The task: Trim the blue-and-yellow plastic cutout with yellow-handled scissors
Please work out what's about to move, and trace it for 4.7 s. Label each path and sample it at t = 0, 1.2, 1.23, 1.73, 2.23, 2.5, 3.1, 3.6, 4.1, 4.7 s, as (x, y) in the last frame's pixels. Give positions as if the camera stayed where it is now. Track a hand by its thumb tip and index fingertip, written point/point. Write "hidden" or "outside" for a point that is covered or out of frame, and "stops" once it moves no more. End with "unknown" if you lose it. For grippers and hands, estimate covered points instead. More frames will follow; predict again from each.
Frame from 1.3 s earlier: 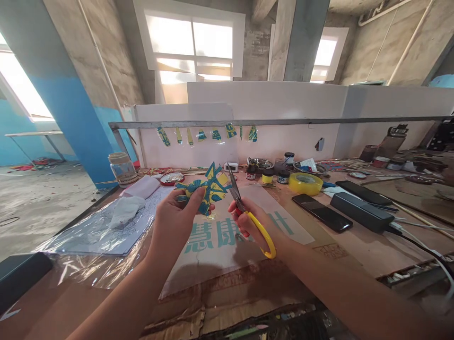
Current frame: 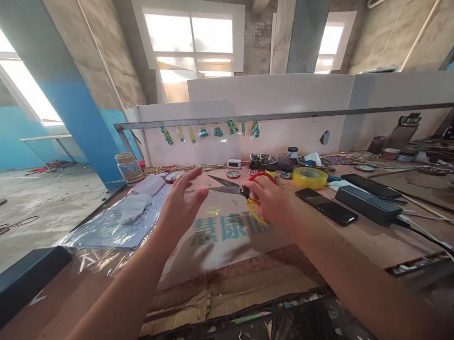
yellow and red handled scissors: (247, 192) (250, 190) (250, 190) (249, 189) (253, 185) (262, 188) (256, 196) (242, 211) (237, 219) (237, 221)
blue-and-yellow plastic cutout: hidden (243, 196) (243, 196) (243, 196) (240, 189) (237, 186) (226, 193) (192, 169) (201, 174) (203, 175)
left hand: (210, 187)/(204, 171) (216, 212)/(215, 216) (217, 212)/(216, 216) (214, 210)/(214, 208) (212, 210)/(212, 212) (229, 206)/(228, 203) (226, 201)/(224, 206) (193, 179)/(195, 194) (203, 186)/(206, 201) (204, 187)/(208, 202)
right hand: (256, 198)/(241, 187) (258, 197)/(247, 185) (257, 197)/(246, 185) (257, 197)/(245, 183) (252, 195)/(246, 180) (243, 193)/(247, 185) (236, 202)/(241, 192) (235, 216)/(229, 213) (229, 226)/(226, 222) (226, 228)/(226, 224)

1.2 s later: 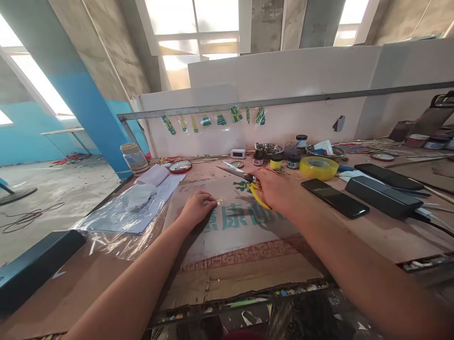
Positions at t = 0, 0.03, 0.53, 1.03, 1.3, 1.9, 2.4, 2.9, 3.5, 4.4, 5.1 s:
yellow and red handled scissors: (251, 180) (251, 180) (250, 179) (255, 175) (263, 178) (256, 186) (240, 201) (235, 209) stops
blue-and-yellow plastic cutout: (243, 186) (243, 186) (243, 186) (241, 179) (236, 175) (223, 183) (188, 157) (196, 163) stops
left hand: (217, 202)/(216, 205) (218, 202)/(217, 205) (216, 200)/(216, 198) (213, 199)/(213, 202) (228, 196)/(228, 193) (224, 191)/(223, 196) (189, 169)/(193, 184) (199, 176)/(204, 190) (200, 176)/(205, 191) stops
right hand: (259, 187)/(248, 175) (259, 187)/(248, 175) (258, 187)/(247, 173) (253, 185)/(248, 169) (242, 183)/(248, 175) (234, 192)/(240, 182) (232, 206)/(228, 203) (226, 216)/(225, 212) (222, 218)/(224, 214) stops

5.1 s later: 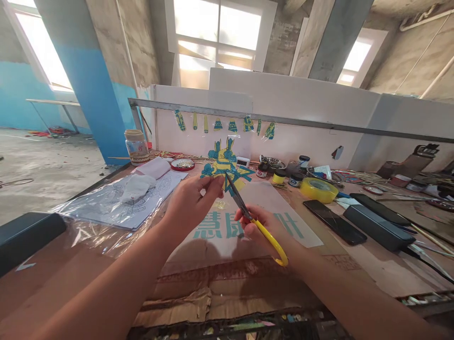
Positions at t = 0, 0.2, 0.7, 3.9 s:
blue-and-yellow plastic cutout: (225, 164) (225, 165) (227, 170) (233, 210)
left hand: (223, 178)/(221, 198) (224, 178)/(222, 198) (228, 182)/(225, 202) (238, 198)/(233, 204)

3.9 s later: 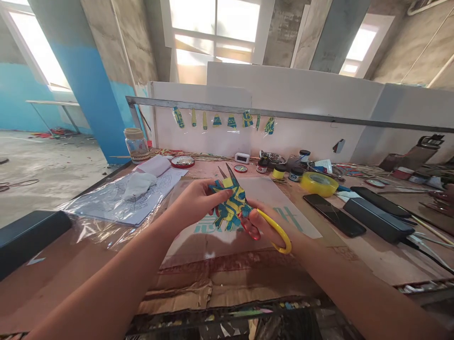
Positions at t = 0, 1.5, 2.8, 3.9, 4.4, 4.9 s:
yellow and red handled scissors: hidden (256, 191) (249, 201) (247, 197) (248, 194) (264, 182)
blue-and-yellow plastic cutout: (231, 205) (249, 197) hidden hidden hidden (248, 187)
left hand: (236, 193)/(231, 199) (228, 186)/(226, 173) (224, 193)/(224, 196) unknown

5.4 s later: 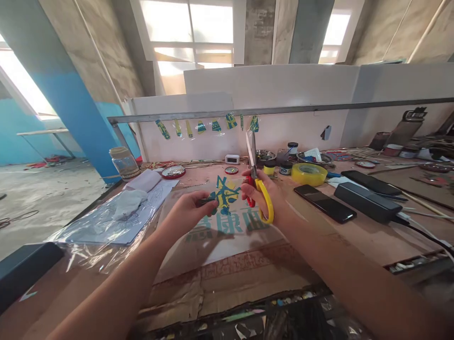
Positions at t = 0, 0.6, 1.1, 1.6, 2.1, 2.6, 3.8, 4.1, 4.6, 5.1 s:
yellow and red handled scissors: (256, 180) (245, 190) (244, 190) (260, 181) (256, 185) (247, 194) (242, 200) (242, 198) (248, 190) (250, 188)
blue-and-yellow plastic cutout: (225, 195) (221, 211) (225, 216) (227, 204) (222, 196) (198, 178) (205, 183) stops
left hand: (222, 202)/(218, 206) (219, 192)/(224, 193) (226, 208)/(228, 206) (223, 205)/(217, 210) (218, 197)/(212, 204) (202, 183)/(197, 193) (207, 188)/(201, 197) (208, 187)/(201, 197) (204, 184)/(199, 195) (208, 186)/(200, 190)
right hand: (237, 187)/(242, 178) (234, 203)/(233, 189) (231, 204)/(233, 189) (243, 188)/(250, 177) (236, 194)/(243, 183) (234, 191)/(229, 184) (228, 202)/(223, 194) (226, 204)/(228, 203) (231, 191)/(227, 186) (239, 188)/(236, 188)

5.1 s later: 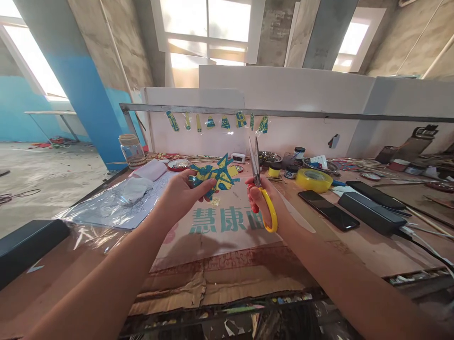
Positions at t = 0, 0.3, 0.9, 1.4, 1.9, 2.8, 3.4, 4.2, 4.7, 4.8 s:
yellow and red handled scissors: (260, 187) (260, 187) (254, 194) (257, 192) (260, 186) (245, 205) (242, 208) stops
blue-and-yellow plastic cutout: (216, 176) (217, 177) (227, 195) (227, 216) (230, 184) (197, 164) stops
left hand: (220, 180)/(210, 183) (221, 179)/(214, 185) (228, 190)/(221, 195) (234, 205)/(228, 203) (222, 179)/(214, 186) (212, 177)/(211, 188) (215, 180)/(213, 189) (216, 178)/(217, 193) stops
right hand: (249, 185)/(245, 186) (248, 187)/(247, 187) (234, 206)/(239, 193) (238, 201)/(243, 188) (242, 194)/(248, 184) (235, 210)/(231, 207) (231, 216)/(228, 211) (233, 215)/(230, 213) (229, 215)/(229, 213) (229, 216)/(229, 213)

